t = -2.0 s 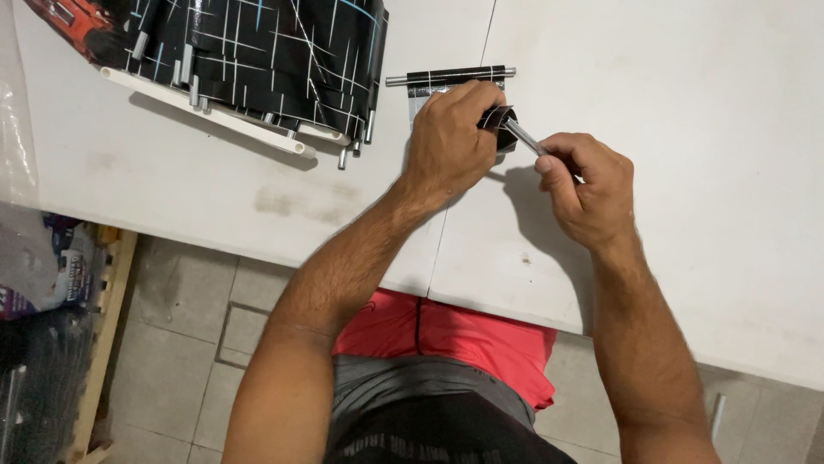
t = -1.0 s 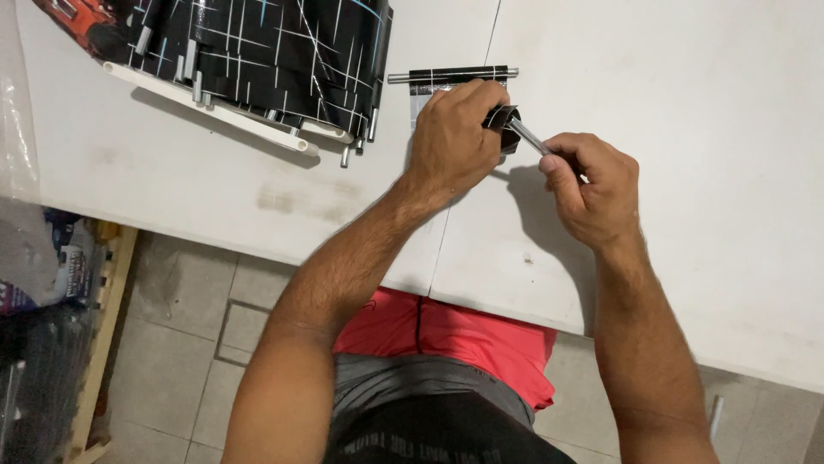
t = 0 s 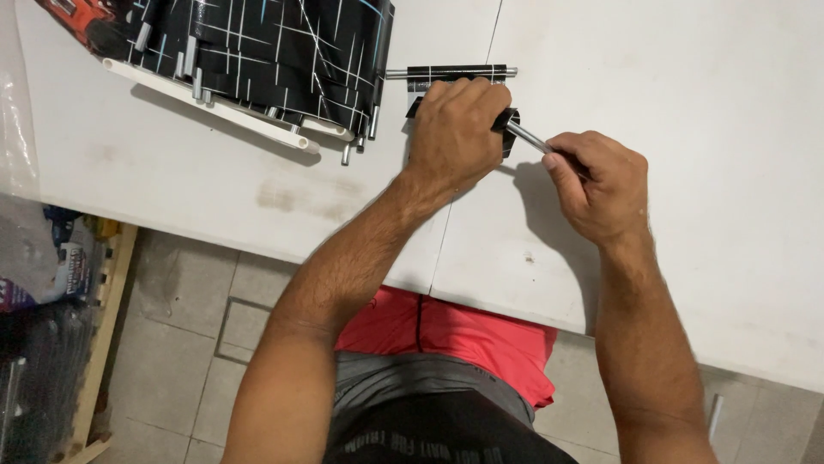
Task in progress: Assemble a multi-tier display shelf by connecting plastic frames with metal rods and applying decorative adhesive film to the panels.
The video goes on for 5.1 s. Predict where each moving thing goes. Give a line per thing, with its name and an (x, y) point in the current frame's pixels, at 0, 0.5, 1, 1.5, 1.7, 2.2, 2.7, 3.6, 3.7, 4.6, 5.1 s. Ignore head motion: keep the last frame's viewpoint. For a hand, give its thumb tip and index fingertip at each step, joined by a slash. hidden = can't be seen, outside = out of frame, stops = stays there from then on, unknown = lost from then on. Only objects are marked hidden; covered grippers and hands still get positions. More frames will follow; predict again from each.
short black patterned film strip with rods: (463, 80) (420, 114) (419, 119) (489, 188) (488, 195) (477, 218) (422, 167) (524, 186) (512, 139) (343, 43) (343, 43)
short metal rod: (534, 140) (542, 140) (546, 144) (554, 144) (555, 150) (554, 167) (554, 165) (558, 139) hidden hidden hidden
left hand: (475, 128)/(494, 121) (498, 130)/(498, 136) (502, 136)/(506, 138) (535, 149)/(508, 144) (542, 159)/(513, 148) (538, 172)/(513, 161) (551, 173)/(525, 166) (542, 142)/(526, 143) (531, 70)/(507, 75) unknown
right hand: (551, 153)/(548, 152) (569, 140)/(568, 142) (563, 140)/(570, 141) (575, 141)/(585, 150) (565, 148)/(576, 150) (561, 166)/(566, 151) (545, 166)/(550, 150) (590, 139)/(574, 96) (626, 119)/(615, 96) (570, 136)/(572, 114) (652, 127)/(643, 114)

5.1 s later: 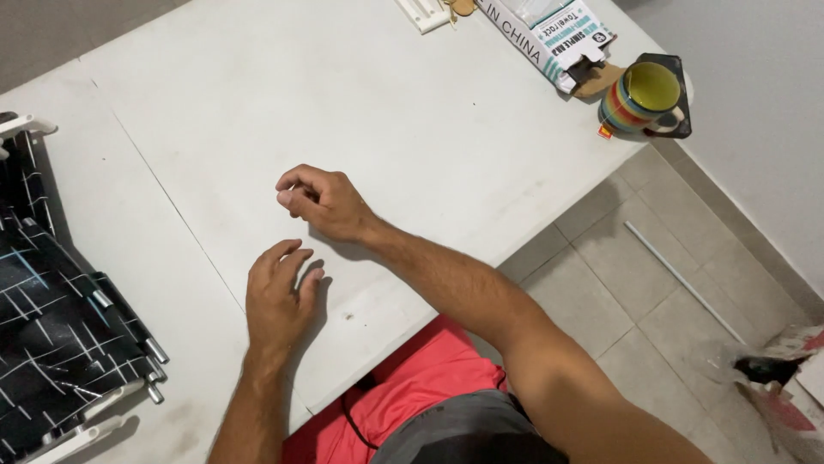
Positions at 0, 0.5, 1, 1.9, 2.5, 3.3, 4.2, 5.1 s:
black smartphone: (669, 90) (669, 90) (669, 90) (693, 79) (738, 78) (738, 78) (738, 80) (684, 105)
left hand: (317, 268)/(308, 254) (320, 280)/(318, 284) (328, 285)/(338, 290) (324, 279)/(328, 281) (324, 280)/(329, 283) (320, 280)/(323, 281) (320, 279)/(322, 279) (322, 281)/(327, 285)
right hand: (281, 197)/(275, 192) (428, 172)/(425, 175) (684, 105)/(706, 110) (702, 103)/(708, 91) (722, 113)/(734, 104) (724, 111)/(737, 100) (723, 112)/(737, 102) (693, 122)/(697, 114)

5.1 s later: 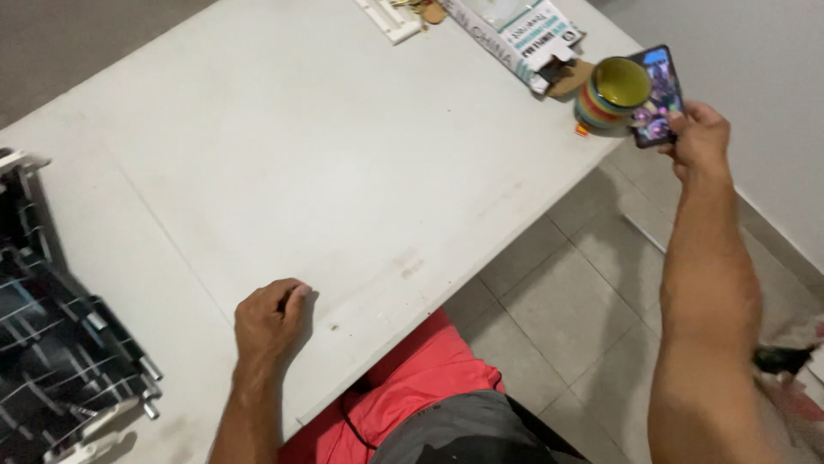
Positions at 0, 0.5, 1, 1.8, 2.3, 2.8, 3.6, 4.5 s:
black shelf panel with white end frames: hidden outside outside outside outside outside (360, 274) (307, 287)
left hand: (300, 291)/(307, 294) (322, 293)/(321, 290) outside outside unknown

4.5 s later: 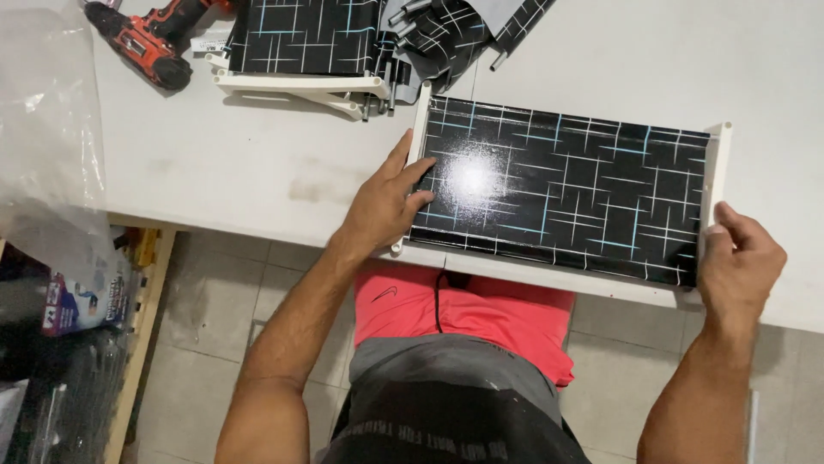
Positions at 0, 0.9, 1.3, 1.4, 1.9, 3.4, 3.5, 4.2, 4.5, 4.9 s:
black shelf panel with white end frames: (564, 191) (606, 216) (607, 218) (605, 213) (549, 202) (587, 208) (583, 214) (572, 238) (578, 269) (579, 236)
left hand: (431, 198)/(432, 160) (414, 248)/(411, 205) (408, 252)/(405, 208) (402, 240)/(400, 199) (401, 193)/(390, 156) (469, 118)/(481, 92) (468, 112)/(482, 87) (463, 90)/(470, 63) (450, 68)/(454, 50) (397, 56)/(401, 40)
right hand: (722, 230)/(724, 207) outside outside outside (719, 198)/(734, 174) (746, 192)/(751, 171) (740, 194)/(746, 172) (725, 199)/(741, 182) stops

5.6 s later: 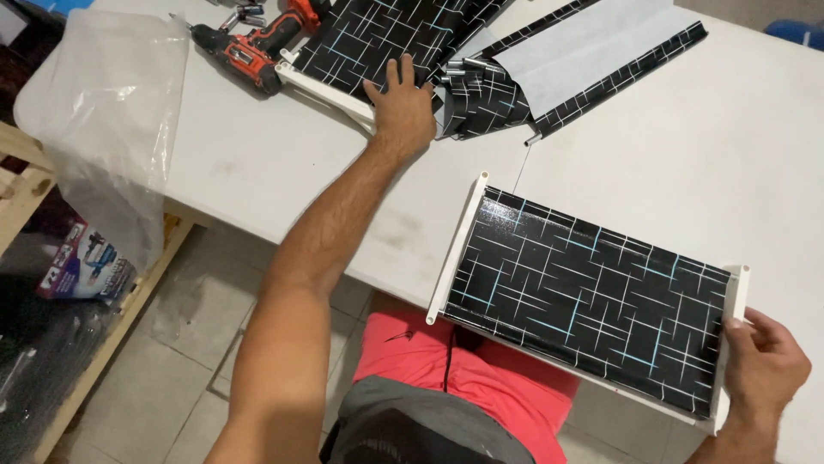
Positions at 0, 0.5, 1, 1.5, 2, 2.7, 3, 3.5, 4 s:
short black patterned film strip with rods: (487, 101) (487, 101) (487, 101) (487, 101) (487, 101) (487, 101) (487, 101) (510, 99) (506, 51)
black shelf panel with white end frames: (587, 300) (597, 322) (586, 271) (574, 267) (581, 268) (587, 278) (598, 277) stops
black shelf panel with white end frames: (373, 41) (408, 52) stops
left hand: (422, 126)/(426, 87) (474, 188)/(456, 202) (467, 157)/(467, 122) (465, 155)/(478, 132) (468, 152)/(470, 123) (464, 156)/(466, 133) (459, 118)/(458, 103) (484, 69)/(500, 62) outside
right hand: (730, 321)/(746, 312) (747, 351)/(759, 337) (725, 319)/(757, 308) (704, 360)/(702, 390) (719, 361)/(724, 356) (749, 389)/(742, 364) (752, 394)/(745, 375) (745, 390)/(736, 377) (739, 384)/(733, 372)

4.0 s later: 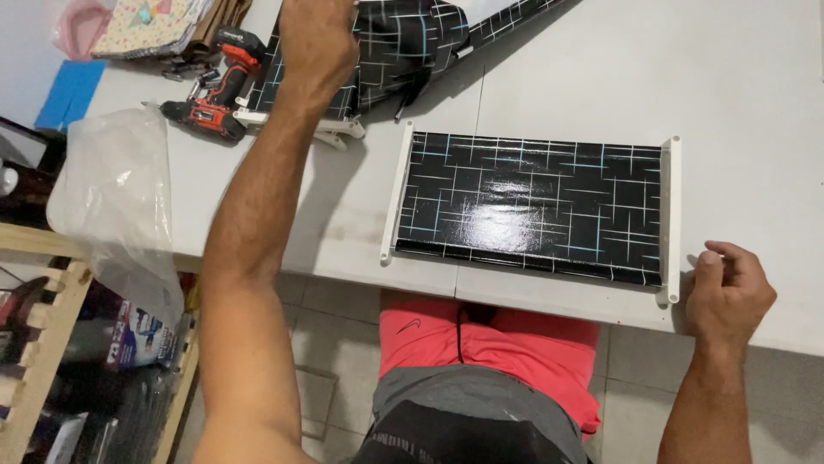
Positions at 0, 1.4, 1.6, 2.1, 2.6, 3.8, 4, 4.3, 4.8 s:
short black patterned film strip with rods: (399, 45) (595, 257) (624, 251) (619, 240) (674, 256) (676, 230) (667, 231) (679, 240) (687, 249)
left hand: (332, 23)/(347, 17) (545, 270)/(557, 230) (560, 273)/(576, 225) (591, 317)/(585, 272) (565, 237)/(569, 200) (633, 157)/(616, 175) (634, 159)/(619, 175) (624, 163)/(610, 183) (599, 179)/(594, 191)
right hand: (714, 254)/(708, 245) (574, 290)/(600, 263) (597, 248)/(655, 226) (661, 250)/(661, 286) (750, 277)/(738, 307) (735, 271)/(810, 257) (734, 286)/(788, 281) outside outside/(785, 318)

